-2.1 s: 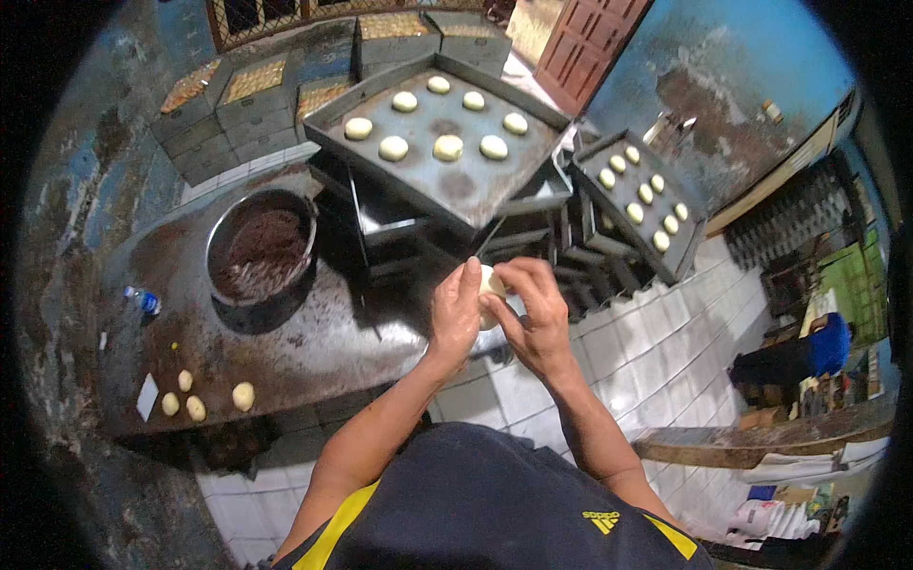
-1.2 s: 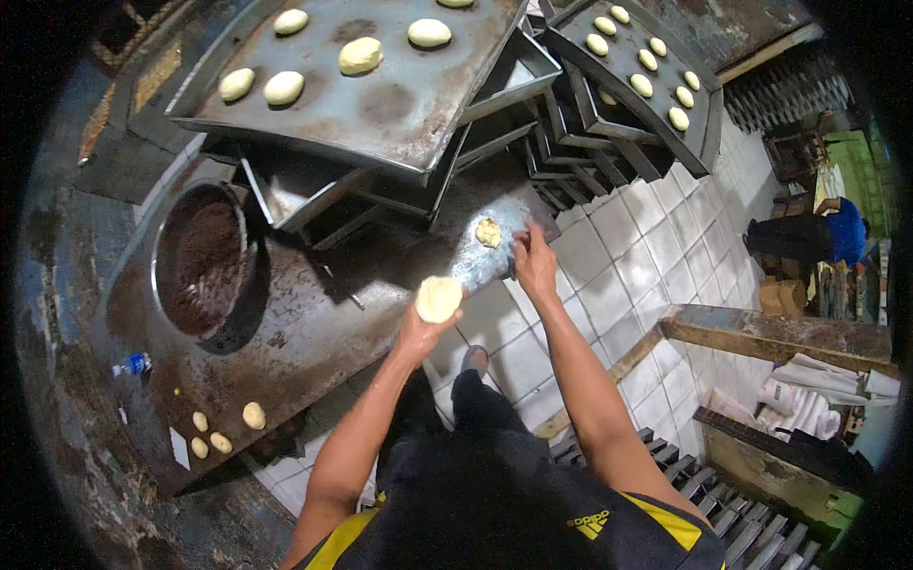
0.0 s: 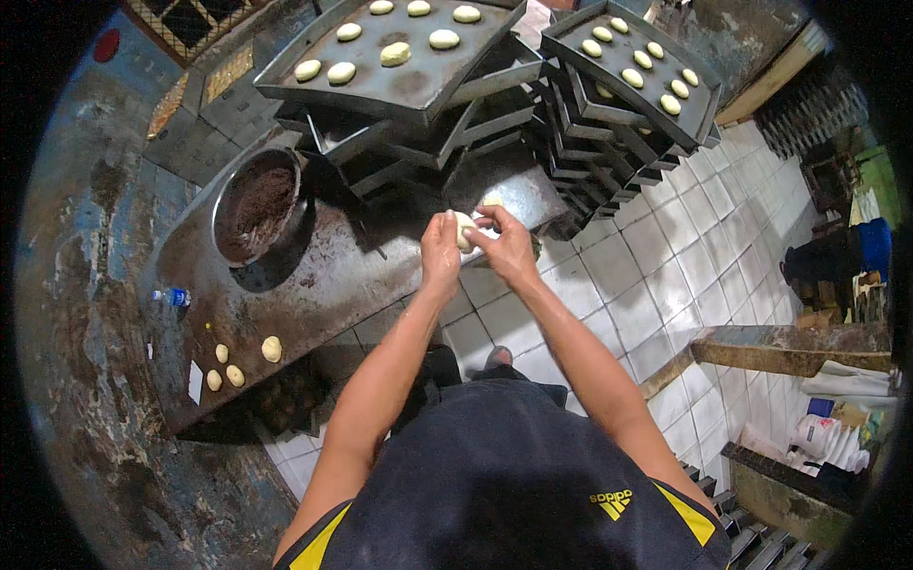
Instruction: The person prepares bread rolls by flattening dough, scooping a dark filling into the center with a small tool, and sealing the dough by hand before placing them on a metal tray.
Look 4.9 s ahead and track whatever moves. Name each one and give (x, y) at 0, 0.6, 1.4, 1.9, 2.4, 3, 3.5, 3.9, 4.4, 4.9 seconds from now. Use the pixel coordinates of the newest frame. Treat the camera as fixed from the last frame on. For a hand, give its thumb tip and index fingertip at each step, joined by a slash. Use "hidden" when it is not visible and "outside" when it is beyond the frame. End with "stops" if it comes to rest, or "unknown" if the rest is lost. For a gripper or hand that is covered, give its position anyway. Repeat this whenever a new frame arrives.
pale dough ball: (462, 231) (356, 298) (210, 261) (221, 255) (261, 244) (361, 272) (374, 265) (323, 152) (309, 113) (400, 73)
small metal spoon: (374, 245) (374, 245) (295, 212) (270, 231) (322, 243) (327, 262) stops
left hand: (450, 212)/(463, 221) (383, 308)/(379, 291) (235, 264)/(216, 252) (245, 255)/(229, 249) (288, 254)/(274, 231) (374, 255)/(377, 244) (366, 231)/(401, 224) (328, 143)/(373, 134) (331, 102)/(368, 94) (315, 109)/(310, 83)
right hand: (469, 232)/(480, 209) (350, 292)/(350, 279) (295, 214)/(301, 216) (256, 226)/(259, 230) (301, 238)/(299, 219) (378, 271)/(389, 252) (391, 270)/(397, 234) (360, 141)/(346, 158) (375, 106)/(365, 130) (424, 93)/(438, 67)

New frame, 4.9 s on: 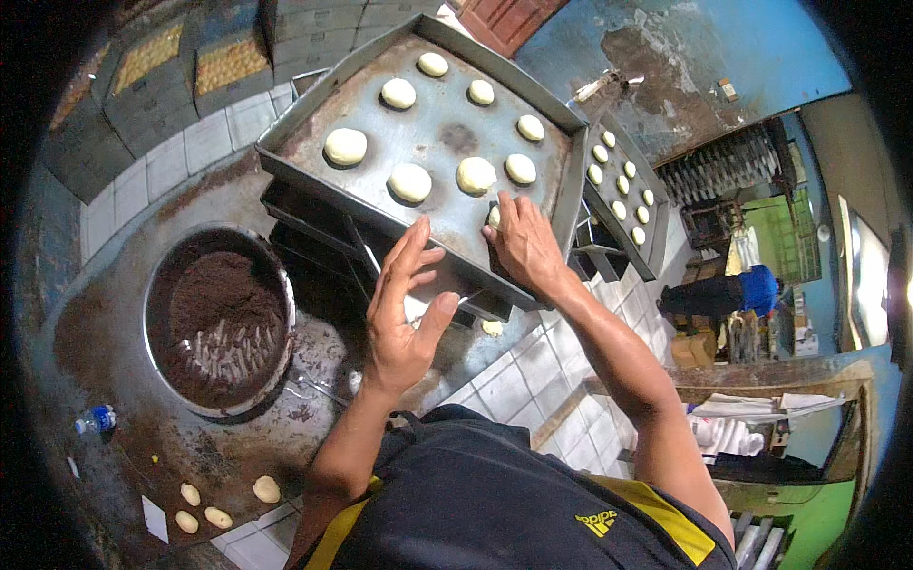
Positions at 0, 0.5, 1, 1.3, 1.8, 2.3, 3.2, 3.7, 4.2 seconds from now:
pale dough ball: (475, 175) (475, 175) (480, 175) (502, 328) (506, 398) (330, 471) (231, 489) (227, 486) (231, 515)
small metal spoon: (320, 389) (320, 389) (320, 389) (320, 389) (320, 389) (313, 383) (278, 421) (216, 420) (225, 418)
left hand: (455, 295)/(425, 227) (384, 285)/(368, 234) (403, 332)/(398, 306) (477, 328)/(477, 295) (485, 381)/(488, 376) (343, 464)/(314, 448) (249, 483)/(221, 471) (239, 478)/(214, 475) (237, 507)/(219, 508)
right hand: (491, 233)/(506, 200) (495, 150)/(494, 159) (483, 174)/(488, 164) (504, 326)/(505, 299) (504, 405)/(495, 387) (324, 377)/(332, 375) (291, 423)/(296, 424) (226, 420)/(231, 426) (224, 405)/(228, 416)

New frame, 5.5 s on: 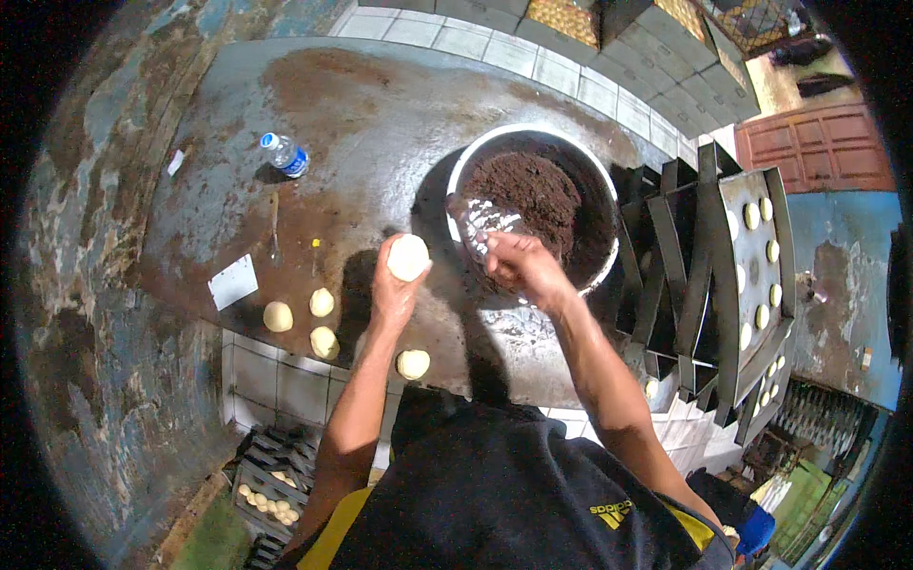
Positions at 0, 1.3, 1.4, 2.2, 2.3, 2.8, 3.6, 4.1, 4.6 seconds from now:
pale dough ball: (408, 256) (418, 287) (426, 293) (606, 421) (618, 425) (634, 452) (721, 320) (738, 291) (752, 262)
small metal spoon: (475, 231) (473, 323) (476, 326) (510, 348) stops
left hand: (428, 267)/(404, 237) (434, 306)/(419, 273) (442, 315)/(428, 279) (636, 443)/(633, 439) (649, 445)/(645, 439) (651, 475)/(665, 452) (754, 378)/(755, 339) (704, 346)/(696, 312) (723, 324)/(712, 298)
right hand: (491, 241)/(477, 246) (490, 348)/(488, 327) (493, 345)/(495, 321) (625, 451)/(638, 438) (637, 449)/(650, 432) (667, 480)/(685, 458) (762, 342)/(754, 330) (738, 250)/(741, 231) (809, 294)/(802, 263)

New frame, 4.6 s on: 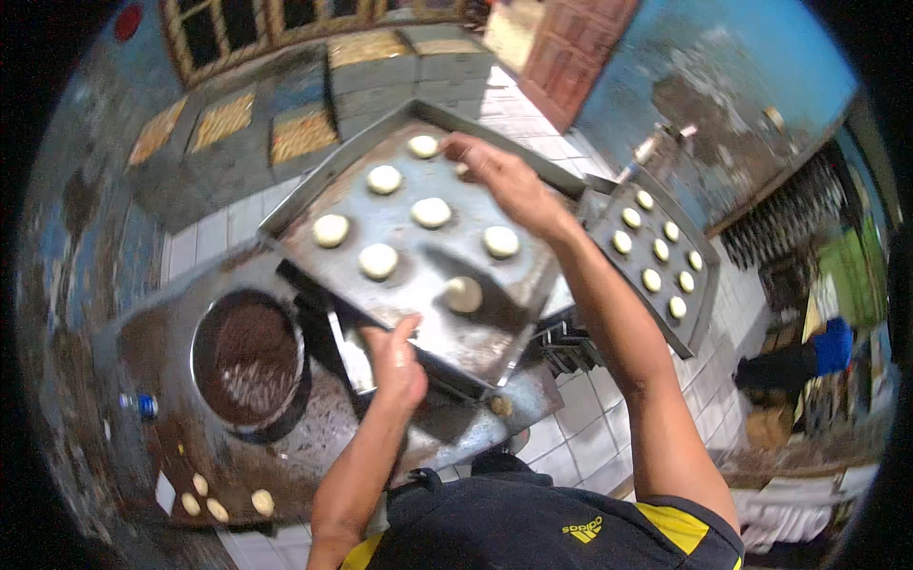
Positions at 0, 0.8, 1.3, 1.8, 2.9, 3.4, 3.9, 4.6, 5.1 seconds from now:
pale dough ball: (462, 295) (666, 282) (637, 262) (658, 272) stops
pale dough ball: (431, 212) (677, 234) (664, 229) (671, 237) stops
pale dough ball: hidden (498, 246) (498, 246) (498, 246) (485, 457) (324, 517) (216, 466) (213, 404) (221, 397)
small metal spoon: (297, 459) (297, 459) (297, 459) (297, 459) (297, 459) (282, 464) (275, 427) (247, 384) (234, 400)
stained metal baking tray: (428, 235) (674, 245) (662, 240) (670, 239) stops
left hand: (415, 314)/(395, 298) (634, 254)/(626, 245) (604, 261)/(584, 243) (583, 322)/(575, 293) (470, 451)/(473, 454) (332, 517)/(320, 503) (234, 469)/(213, 448) (227, 403)/(208, 391) (229, 401)/(214, 385)
right hand: (463, 166)/(450, 147) (712, 363)/(711, 348) (675, 324)/(673, 325) (694, 303)/(696, 291) (483, 478)/(478, 457) (311, 486)/(310, 481) (280, 437)/(280, 429) (244, 391)/(243, 384) (235, 411)/(235, 415)

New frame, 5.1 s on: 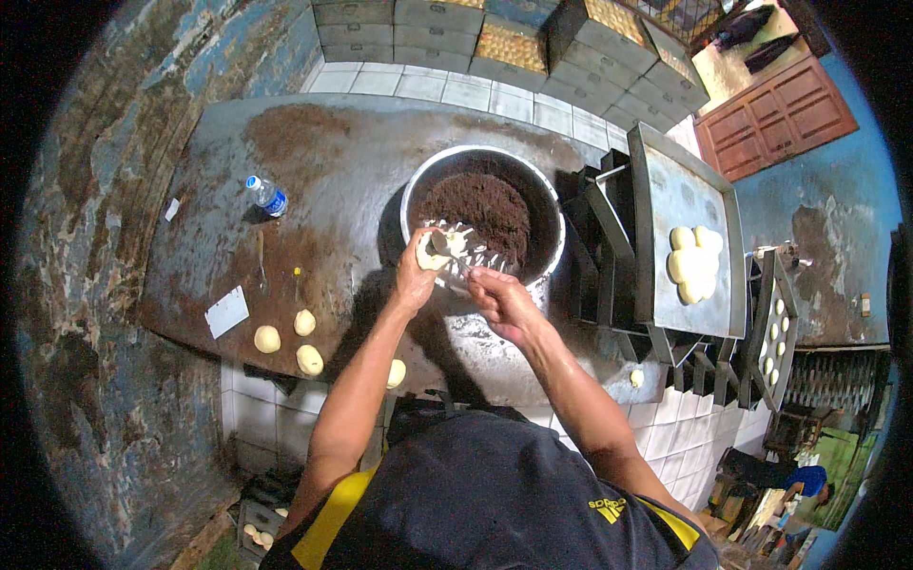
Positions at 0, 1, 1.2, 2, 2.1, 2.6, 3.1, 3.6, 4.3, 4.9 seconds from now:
pale dough ball: (437, 249) (550, 389) (592, 418) (670, 422) (692, 403) (727, 209) (698, 203) (712, 206) stops
pale dough ball: (713, 241) (713, 241) (713, 241) (713, 241) (713, 241) (713, 241) (713, 241) (766, 296) (656, 417) (634, 380)
small metal spoon: (456, 261) (430, 336) stops
left hand: (440, 258)/(434, 233) (573, 389)/(571, 375) (605, 432)/(616, 399) (688, 400)/(685, 383) (704, 398)/(702, 375) (653, 276)/(657, 245) (626, 251)/(631, 228) (701, 329)/(702, 310) (634, 393)/(624, 379) (627, 390)/(628, 374)
right hand: (475, 276)/(468, 280) (567, 395)/(586, 377) (603, 420)/(609, 398) (661, 429)/(688, 412) (686, 406)/(684, 390) (716, 208)/(726, 201) (703, 190)/(694, 186) (755, 291)/(755, 282) (663, 415)/(663, 404) (630, 383)/(641, 379)

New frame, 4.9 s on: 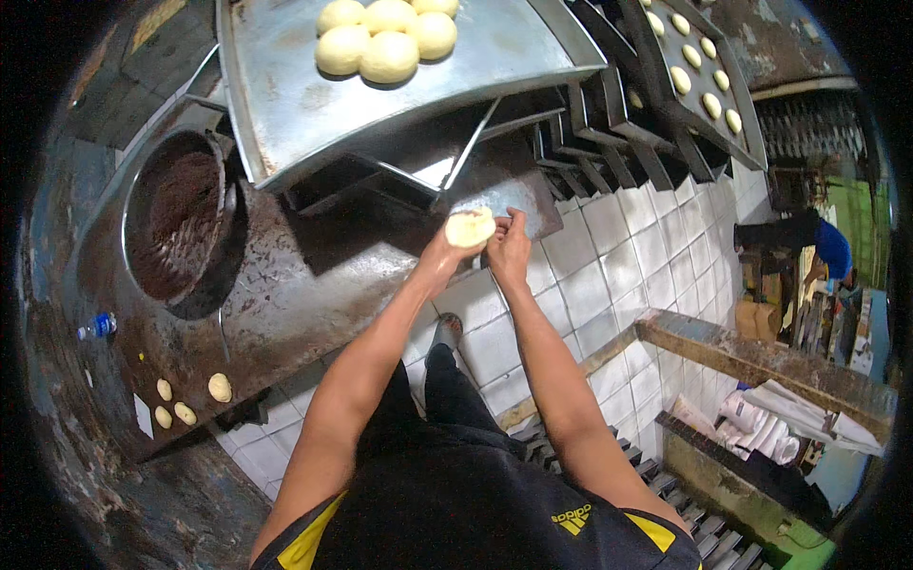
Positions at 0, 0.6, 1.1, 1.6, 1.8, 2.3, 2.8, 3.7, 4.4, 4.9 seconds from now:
pale dough ball: (469, 228) (508, 257) (312, 325) (192, 400) (161, 385) (140, 322) (150, 310) (232, 339) (363, 396) (344, 342)
small metal spoon: (222, 335) (222, 335) (222, 335) (245, 326) (247, 339) (201, 222) (167, 255) hidden (259, 335) (259, 335)
left hand: (480, 243)/(474, 219) (513, 258)/(501, 232) (290, 333)/(298, 315) (199, 393)/(165, 382) (168, 378)/(148, 368) (151, 317)/(127, 303) (162, 303)/(141, 297) (266, 331)/(241, 309) (386, 369)/(382, 334) (341, 325)/(359, 272)
right hand: (491, 227)/(508, 212) (521, 272)/(532, 231) (317, 341)/(309, 306) (239, 315)/(255, 308) (244, 336)/(253, 326) (203, 226)/(210, 219) (168, 255)/(173, 258) (271, 352)/(234, 324) (396, 399)/(397, 361) (364, 357)/(369, 305)

